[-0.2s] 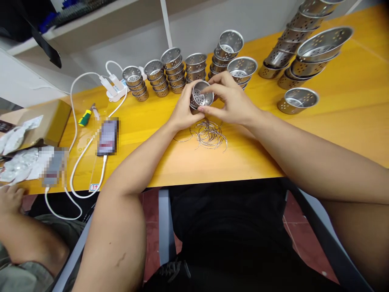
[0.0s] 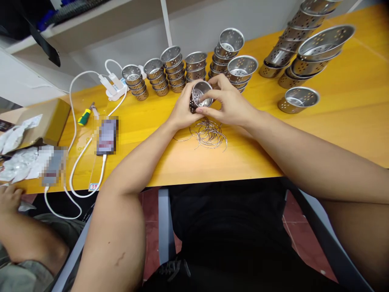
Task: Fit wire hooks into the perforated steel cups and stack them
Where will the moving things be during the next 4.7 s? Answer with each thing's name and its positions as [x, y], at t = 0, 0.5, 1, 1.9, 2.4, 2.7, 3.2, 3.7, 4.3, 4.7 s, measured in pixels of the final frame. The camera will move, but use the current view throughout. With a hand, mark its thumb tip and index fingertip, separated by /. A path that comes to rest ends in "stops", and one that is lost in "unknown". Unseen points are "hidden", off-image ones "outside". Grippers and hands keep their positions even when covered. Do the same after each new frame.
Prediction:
perforated steel cup: [202, 95] [201, 93] [201, 93] [188, 88] [214, 81] [248, 52] [247, 58] [245, 59] stops
perforated steel cup: [193, 106] [193, 103] [190, 101] [186, 98] [196, 103] [191, 102] [192, 103] [193, 103] [200, 100] [201, 100]
left hand: [206, 111]/[201, 81] [204, 106]/[204, 79] [204, 102]/[204, 78] [199, 96]/[186, 78] [208, 114]/[201, 80] [200, 103]/[195, 80] [200, 101]/[195, 83] [187, 90]/[191, 83] [208, 115]/[202, 82] [209, 115]/[205, 86]
right hand: [193, 115]/[197, 105] [196, 111]/[201, 96] [194, 109]/[202, 96] [198, 117]/[202, 108] [204, 97]/[209, 64] [230, 70]/[233, 63] [228, 75]/[236, 72] [235, 63]/[239, 44] [199, 113]/[202, 106] [201, 112]/[202, 107]

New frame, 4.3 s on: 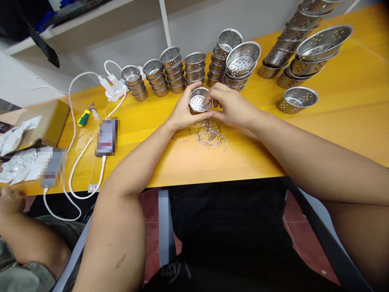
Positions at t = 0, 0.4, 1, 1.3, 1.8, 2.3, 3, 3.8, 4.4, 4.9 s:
perforated steel cup: [200, 101] [200, 101] [202, 103] [203, 103] [192, 93] [199, 96] [198, 77] [197, 59] stops
perforated steel cup: [298, 100] [298, 100] [298, 100] [298, 100] [298, 100] [298, 100] [298, 100] [298, 100] [298, 100] [265, 104]
left hand: [208, 115]/[201, 82] [209, 115]/[204, 86] [210, 114]/[209, 88] [210, 112]/[209, 88] [198, 103]/[184, 75] [203, 111]/[199, 84] [201, 105]/[199, 84] [204, 106]/[200, 91] stops
right hand: [198, 114]/[202, 107] [200, 113]/[202, 108] [197, 111]/[213, 113] [198, 110]/[215, 111] [202, 126]/[205, 117] [201, 108]/[201, 86] unknown

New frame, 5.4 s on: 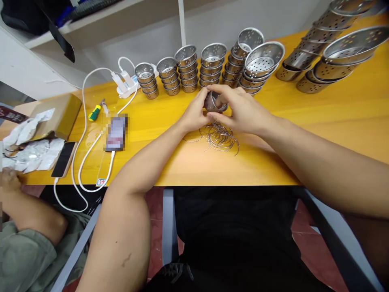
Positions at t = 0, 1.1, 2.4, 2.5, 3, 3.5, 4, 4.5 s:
perforated steel cup: [215, 101] [216, 101] [208, 96] [206, 95] [173, 60] [166, 45] [171, 55] [168, 59]
left hand: [219, 114]/[217, 89] [215, 111]/[219, 88] [214, 107]/[206, 84] [212, 106]/[204, 83] [180, 69]/[166, 44] [216, 119]/[222, 86] [192, 142]/[199, 120] [185, 94]/[177, 73]
right hand: [207, 115]/[200, 92] [216, 112]/[222, 108] [214, 123]/[217, 115] [214, 126]/[219, 118] [214, 130]/[220, 123] [213, 129]/[219, 122] [214, 129]/[218, 122] [215, 132]/[219, 125]

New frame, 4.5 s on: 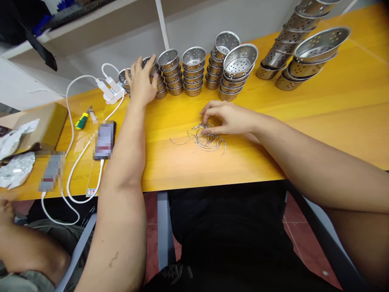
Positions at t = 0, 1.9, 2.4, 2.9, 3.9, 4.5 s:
perforated steel cup: [321, 45] [321, 45] [326, 40] [279, 60] [204, 92] [191, 101]
perforated steel cup: [308, 67] hidden [301, 65] [273, 76] [225, 96] [226, 99]
left hand: [171, 98]/[163, 78] [196, 97]/[195, 94] [188, 114]/[184, 113] [199, 113]/[203, 91] [206, 113]/[202, 85] [191, 112]/[191, 96]

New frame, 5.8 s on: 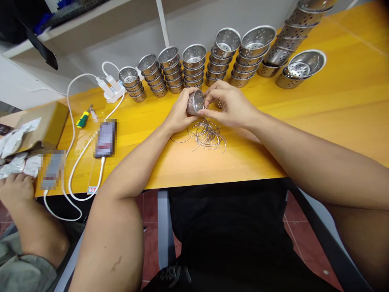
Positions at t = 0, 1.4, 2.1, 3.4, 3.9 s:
perforated steel cup: [195, 103] [183, 99] [176, 92] stops
perforated steel cup: [220, 103] [227, 97] [204, 94] [196, 98] [182, 86]
left hand: [204, 117]/[199, 92] [190, 102]/[176, 82] [205, 117]/[201, 83] [202, 107]/[202, 85] [192, 98]/[178, 73]
right hand: [196, 116]/[189, 101] [225, 102]/[221, 95] [199, 107]/[197, 106] [198, 109]/[197, 98] [207, 104]/[212, 102]

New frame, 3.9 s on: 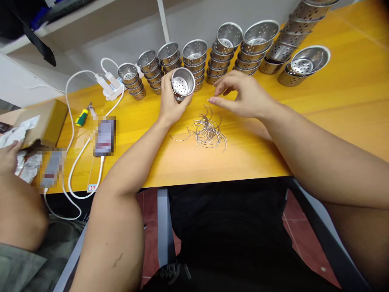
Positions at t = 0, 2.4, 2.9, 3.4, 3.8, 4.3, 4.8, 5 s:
perforated steel cup: [182, 84] [183, 91] [184, 95] stops
perforated steel cup: [309, 61] hidden [198, 94] [198, 94] [197, 93] [174, 79] [181, 86] [182, 85]
left hand: [192, 96]/[178, 69] [190, 95]/[181, 72] [201, 113]/[201, 79] [200, 109]/[201, 80] [203, 108]/[199, 81] [183, 90]/[170, 68] [187, 98]/[176, 78] [187, 92]/[178, 73]

